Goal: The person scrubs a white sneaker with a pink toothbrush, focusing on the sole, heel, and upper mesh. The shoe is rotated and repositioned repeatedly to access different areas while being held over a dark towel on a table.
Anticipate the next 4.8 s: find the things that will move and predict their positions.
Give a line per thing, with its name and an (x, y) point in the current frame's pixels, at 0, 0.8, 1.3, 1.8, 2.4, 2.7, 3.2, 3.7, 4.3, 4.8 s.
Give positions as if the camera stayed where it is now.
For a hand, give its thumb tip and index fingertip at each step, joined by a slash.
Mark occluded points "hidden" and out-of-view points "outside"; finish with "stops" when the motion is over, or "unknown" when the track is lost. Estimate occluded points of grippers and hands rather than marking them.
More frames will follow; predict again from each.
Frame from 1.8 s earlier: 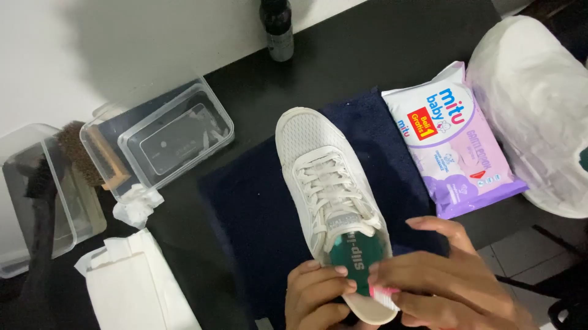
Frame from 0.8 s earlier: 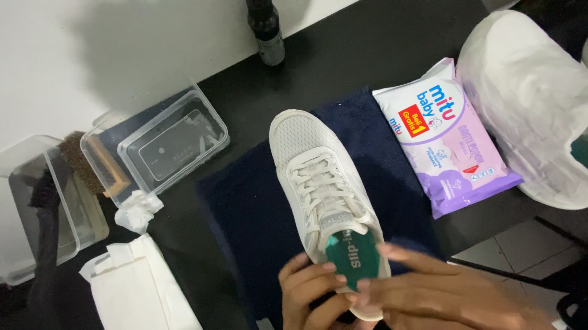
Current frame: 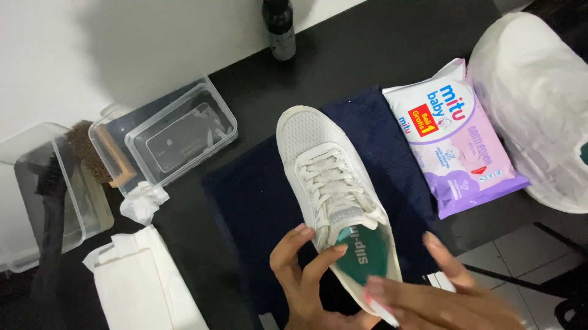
white lace-up sneaker with green insole: (338, 204) (339, 204) (337, 204) (338, 203) (339, 205) (337, 204) (338, 208) (324, 223) (325, 214) (336, 197)
pink toothbrush: (384, 312) (384, 302) (410, 320) (438, 323) (500, 317) (506, 305) (461, 284) (425, 289) (357, 294) (469, 281)
left hand: (384, 299)/(341, 254) (382, 293)/(338, 252) (381, 297)/(339, 255) (380, 304)/(348, 278) (383, 292)/(361, 280) (398, 303)/(353, 277) (399, 292)/(354, 287) (338, 300)/(334, 264) outside/(334, 274) (355, 311)/(352, 270)
right hand: outside/(385, 311) (358, 274)/(353, 267) (382, 322)/(364, 297) outside/(374, 322) (480, 328)/(432, 319) (460, 308)/(435, 291) (402, 260)/(415, 259) (416, 276)/(400, 261) (359, 306)/(373, 276) (419, 290)/(412, 279)

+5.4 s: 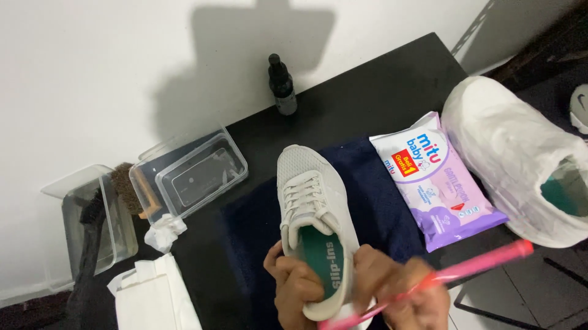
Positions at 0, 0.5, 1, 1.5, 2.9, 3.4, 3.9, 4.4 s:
white lace-up sneaker with green insole: (318, 229) (307, 235) (293, 241) (299, 240) (306, 235) (318, 228) stops
pink toothbrush: (430, 282) (377, 263) (355, 240) (388, 229) (394, 264) (329, 325) (444, 320) (417, 289)
left hand: (318, 275)/(321, 300) (348, 318)/(290, 323) (295, 299)/(267, 322) (312, 301)/(274, 324) (298, 297)/(287, 327) (311, 306)/(321, 308) (301, 297)/(326, 310) (312, 279)/(321, 279)
right hand: (394, 301)/(383, 299) (359, 278)/(354, 282) (336, 254)/(335, 262) (363, 238)/(362, 242) (368, 291)/(367, 288) (313, 268)/(305, 262) (400, 318)/(412, 316) (387, 299)/(389, 289)

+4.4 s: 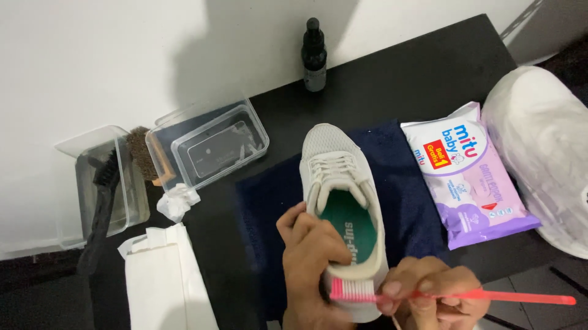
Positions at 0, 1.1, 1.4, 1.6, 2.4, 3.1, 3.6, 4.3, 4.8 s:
white lace-up sneaker with green insole: (345, 215) (332, 219) (331, 217) (331, 214) (336, 217) (324, 219) (325, 220) (312, 219) (310, 215)
pink toothbrush: (452, 294) (452, 300) (445, 282) (458, 274) (437, 265) (395, 228) (388, 224) (394, 221) (399, 213)
left hand: (341, 271)/(344, 271) (384, 308)/(339, 261) (373, 323)/(337, 265) (394, 315)/(338, 262) (326, 280)/(336, 265) (295, 282)/(310, 272) (304, 283)/(318, 275) (265, 275)/(291, 277) (251, 279)/(279, 273)
right hand: (416, 300)/(420, 289) (385, 306)/(382, 302) (389, 294)/(381, 299) (398, 282)/(395, 278) (399, 288)/(395, 290) (379, 249)/(379, 253) (376, 243)/(378, 248) (377, 242)/(379, 242) (372, 235)/(378, 242)

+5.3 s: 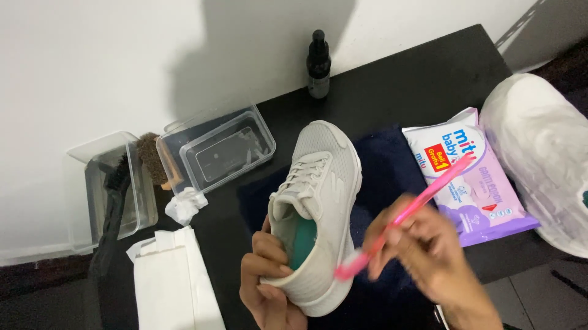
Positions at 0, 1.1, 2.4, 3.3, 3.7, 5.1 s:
white lace-up sneaker with green insole: (316, 218) (319, 224) (360, 257) (319, 238) (312, 232) (306, 227)
pink toothbrush: (406, 214) (454, 259) (551, 326) (481, 239) (456, 209) (426, 195)
left hand: (265, 280)/(289, 276) (292, 297)/(309, 288) (410, 319)/(377, 329) (378, 228)/(360, 220) (366, 207)/(357, 197) (356, 190)/(338, 185)
right hand: (380, 237)/(383, 243) (435, 270)/(427, 276) (585, 319)/(576, 311) (441, 232)/(435, 224) (422, 201)/(418, 211) (409, 189)/(402, 193)

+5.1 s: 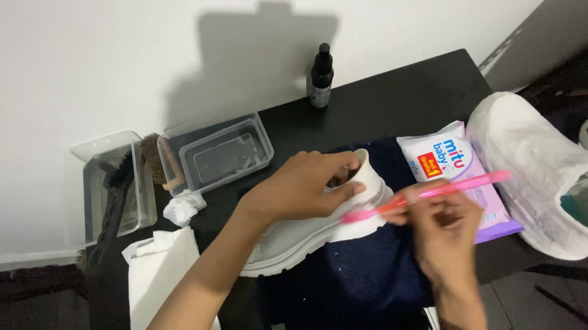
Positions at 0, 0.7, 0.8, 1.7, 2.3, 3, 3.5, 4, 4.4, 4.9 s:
pink toothbrush: (425, 194) (440, 181) (404, 197) (453, 184) (454, 188) (426, 193) (424, 201) (435, 194) (444, 198) (464, 202)
left hand: (361, 188)/(344, 184) (360, 193)/(348, 180) (358, 186)/(339, 179) (355, 182)/(342, 176) (357, 184)/(342, 178) (355, 182)/(341, 176) (355, 181)/(338, 176) (353, 176)/(346, 170) (356, 179)/(349, 171) (357, 179)/(351, 172)
right hand: (409, 189)/(402, 193) (418, 182)/(415, 188) (387, 195)/(385, 197) (432, 183)/(424, 189) (430, 188)/(425, 191) (414, 190)/(411, 194) (404, 197)/(399, 203) (420, 188)/(415, 194) (424, 195)/(417, 198) (438, 201)/(434, 204)

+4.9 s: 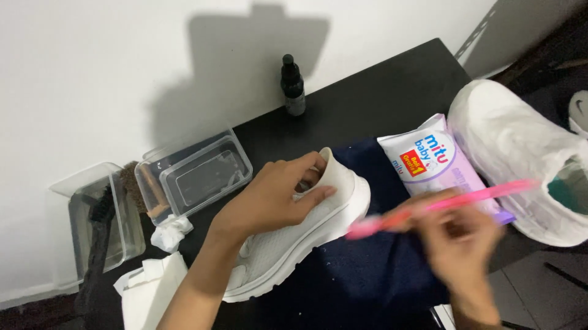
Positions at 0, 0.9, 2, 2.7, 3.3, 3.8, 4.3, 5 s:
white lace-up sneaker with green insole: (297, 233) (292, 223) (299, 237) (301, 239) (302, 244) (301, 239) (295, 229) (300, 240)
pink toothbrush: (443, 204) (424, 214) (484, 207) (478, 224) (468, 264) (398, 267) (361, 244) (407, 205)
left hand: (333, 191)/(329, 183) (321, 181)/(321, 170) (341, 224)/(309, 208) (343, 229)/(312, 212) (348, 240)/(327, 221) (344, 216)/(324, 208) (335, 188)/(311, 200) (344, 206)/(322, 203)
right hand: (417, 206)/(413, 208) (393, 209)/(388, 216) (461, 197)/(457, 209) (439, 212)/(434, 221) (458, 271)/(456, 242) (371, 277)/(367, 275) (378, 252)/(362, 232) (362, 231)/(376, 213)

